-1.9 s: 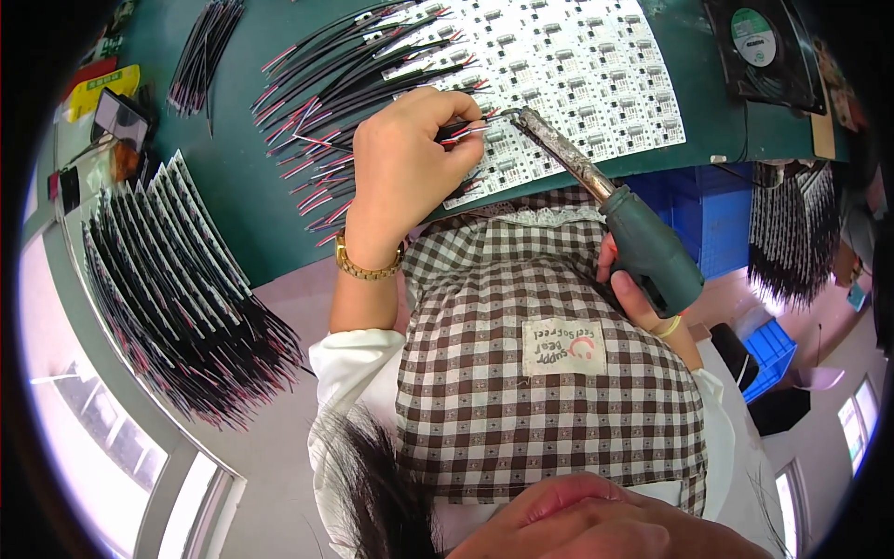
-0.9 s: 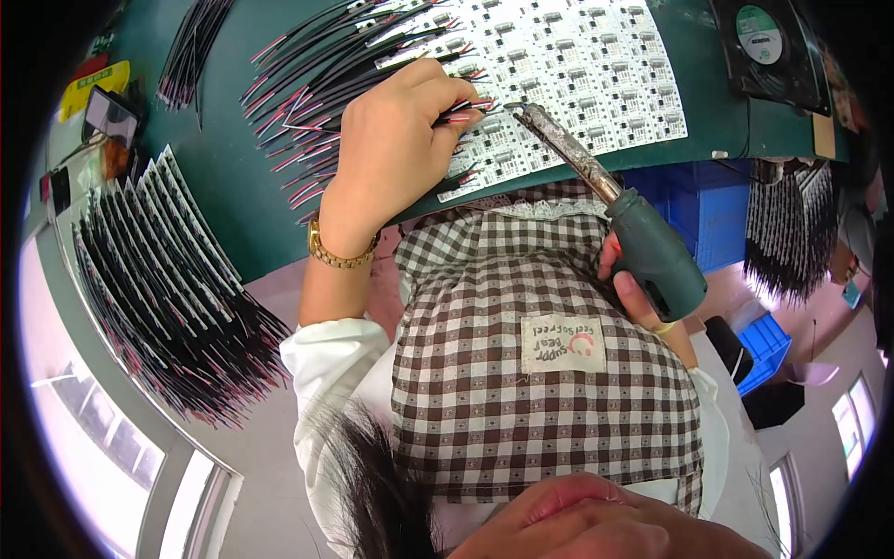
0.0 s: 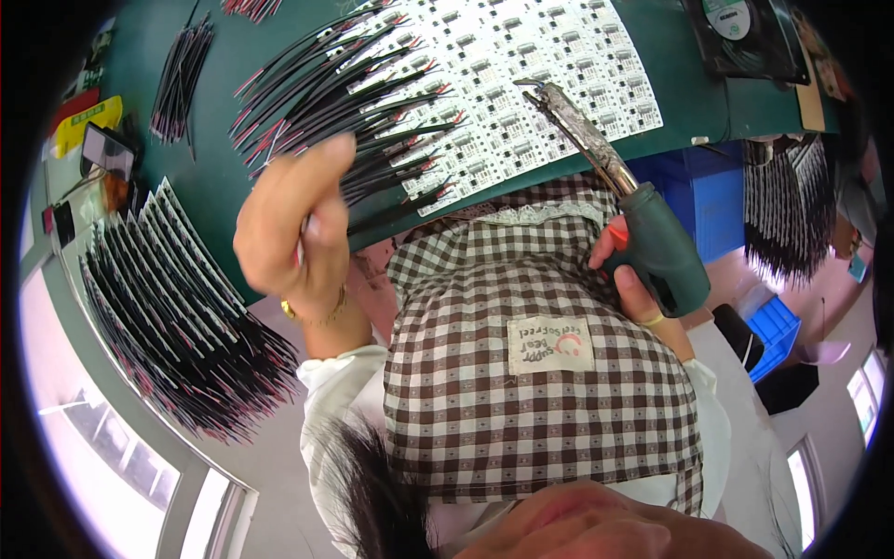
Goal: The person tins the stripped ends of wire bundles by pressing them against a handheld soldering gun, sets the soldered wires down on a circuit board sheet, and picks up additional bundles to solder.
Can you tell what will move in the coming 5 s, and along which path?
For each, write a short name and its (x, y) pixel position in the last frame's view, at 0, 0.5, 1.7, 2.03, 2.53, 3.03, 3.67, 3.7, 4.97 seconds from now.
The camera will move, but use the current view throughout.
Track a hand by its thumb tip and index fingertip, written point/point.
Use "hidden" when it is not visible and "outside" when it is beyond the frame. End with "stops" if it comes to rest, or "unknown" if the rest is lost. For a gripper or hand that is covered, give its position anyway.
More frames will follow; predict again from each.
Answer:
green soldering gun: (644, 212) (634, 219) (637, 227) (633, 229) (629, 231) (635, 232) (641, 239) (643, 237) (621, 235)
small bunch of black wires with red and white tips: (304, 231) (434, 170) (446, 169) (444, 160) (442, 161) (444, 163) (443, 171) stops
left hand: (360, 173)/(349, 138) (452, 155)/(445, 145) (464, 151)/(454, 149) (462, 155)/(455, 143) (459, 156)/(459, 143) stops
right hand: (613, 281)/(608, 213) (608, 283)/(605, 222) (615, 292)/(604, 237) (616, 299)/(608, 245) (607, 295)/(605, 271) (611, 302)/(609, 249) (609, 295)/(608, 262) (610, 298)/(609, 259) (601, 291)/(605, 250)

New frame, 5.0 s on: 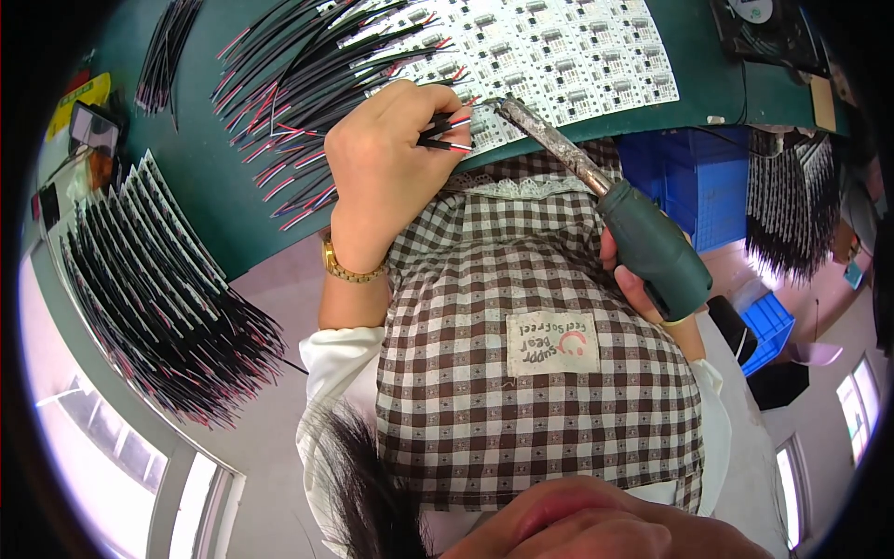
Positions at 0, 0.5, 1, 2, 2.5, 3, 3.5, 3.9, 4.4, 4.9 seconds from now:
green soldering gun: (627, 212) (652, 229) (662, 215) (671, 217) (663, 200) (660, 218) (671, 215) (664, 230) (652, 233) (643, 228)
small bunch of black wires with red and white tips: (436, 136) (432, 142) (441, 120) (445, 115) (405, 150) (460, 164) (459, 173) (450, 182) (461, 188) (457, 188)
left hand: (453, 118)/(455, 109) (457, 114)/(459, 108) (462, 113)/(449, 100) (460, 115)/(457, 101) (414, 137)/(430, 107) (482, 146)/(469, 146) (450, 165)/(474, 141) (473, 157)/(474, 152) (474, 145)/(479, 144) (468, 148)/(475, 149)
right hand: (604, 272)/(610, 228) (618, 270)/(626, 222) (634, 285)/(624, 218) (630, 278)/(625, 218) (627, 270)/(621, 200) (633, 287)/(625, 214) (632, 276)/(630, 220) (634, 295)/(629, 228) (625, 284)/(620, 250) (625, 291)/(619, 248)

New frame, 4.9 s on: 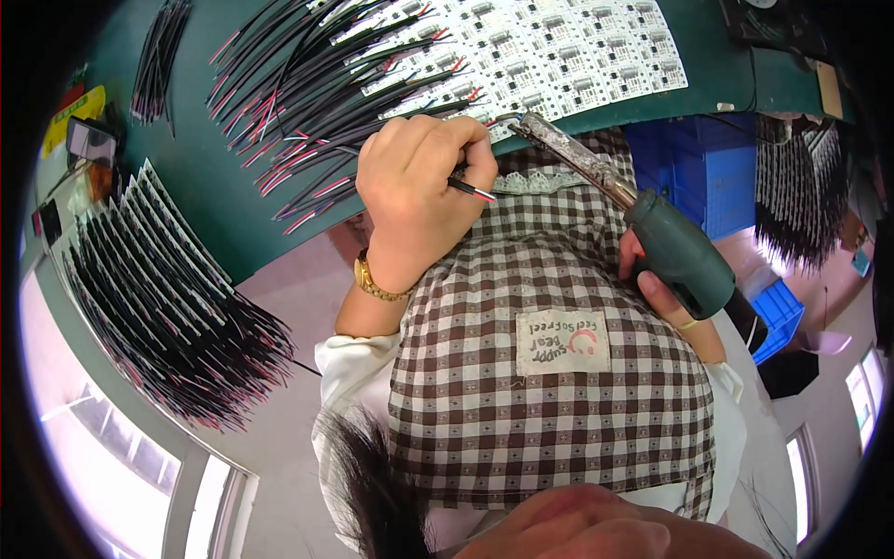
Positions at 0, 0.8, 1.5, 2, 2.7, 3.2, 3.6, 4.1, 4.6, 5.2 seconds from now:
green soldering gun: (652, 218) (663, 220) (658, 224) (669, 232) (655, 233) (693, 174) (686, 19) (680, 115) (708, 121) (741, 100)
small bunch of black wires with red and white tips: (460, 183) (457, 177) (457, 156) (462, 138) (460, 144) (467, 154) (137, 232) (164, 305) (213, 168) (298, 51)
left hand: (469, 141)/(477, 142) (469, 139)/(473, 140) (469, 146)/(476, 135) (467, 138)/(477, 130) (463, 141)/(476, 134) (461, 152)/(477, 142) (109, 280)/(109, 237) (121, 363)/(125, 334) (191, 21)/(166, 7) (286, 107)/(290, 119)
right hand: (635, 283)/(628, 238) (651, 289)/(630, 230) (635, 282)/(628, 250) (641, 284)/(634, 245) (640, 290)/(631, 258) (662, 242)/(648, 175) (674, 88)/(632, 35) (672, 199)/(636, 133) (698, 210)/(659, 132) (726, 177)/(693, 103)

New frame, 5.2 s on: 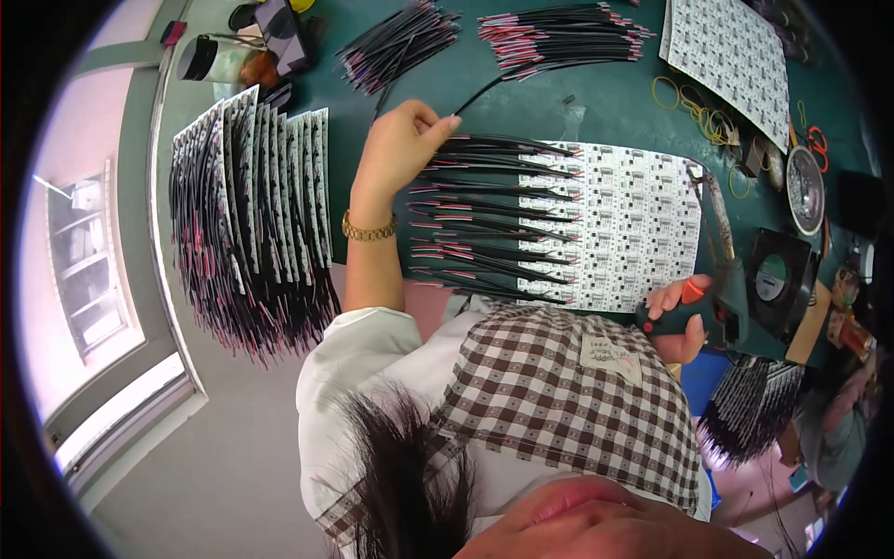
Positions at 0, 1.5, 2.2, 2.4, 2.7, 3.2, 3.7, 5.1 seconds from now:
green soldering gun: (726, 279) (676, 136) (723, 254) (739, 279) (735, 272) (736, 275) (730, 291) (665, 258)
white circuit board sheet with attached wires: (609, 226) (609, 226) (625, 220) (625, 239) stops
thick bundle of black wires: hidden hidden hidden hidden (409, 41) (345, 58) (395, 97) (572, 149)
left hand: (446, 123)/(435, 131) (488, 57)/(486, 58) (584, 209)/(595, 172) (488, 104)/(488, 71) (419, 68)/(415, 57) (367, 62)/(363, 62) (410, 77)/(410, 72) (576, 166)/(571, 154)
right hand: (699, 322)/(696, 273) (661, 149)/(654, 118) (704, 269)/(704, 240) (709, 301)/(712, 265) (705, 302)/(706, 266) (703, 306)/(703, 270) (705, 314)/(706, 278) (633, 314)/(635, 296)

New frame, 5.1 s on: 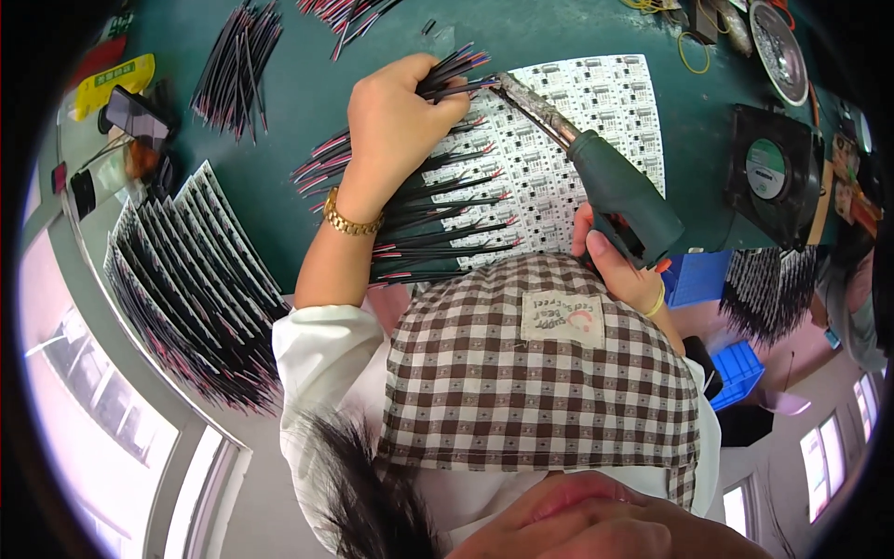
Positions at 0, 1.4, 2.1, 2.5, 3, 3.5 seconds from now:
green soldering gun: (601, 165) (617, 178) (640, 182) (635, 183) (625, 197) (603, 197)
thick bundle of black wires: (444, 75) (448, 72) (391, 80) (440, 103) (448, 105) (455, 104)
left hand: (455, 93)/(445, 81) (462, 91)/(454, 75) (394, 90)/(389, 72) (454, 116)/(445, 100) (470, 117)/(456, 104) (473, 117)/(459, 106)
right hand: (578, 242)/(577, 216) (589, 249)/(577, 221) (614, 253)/(605, 198) (605, 252)/(598, 200) (594, 264)/(588, 217) (575, 269)/(576, 245)

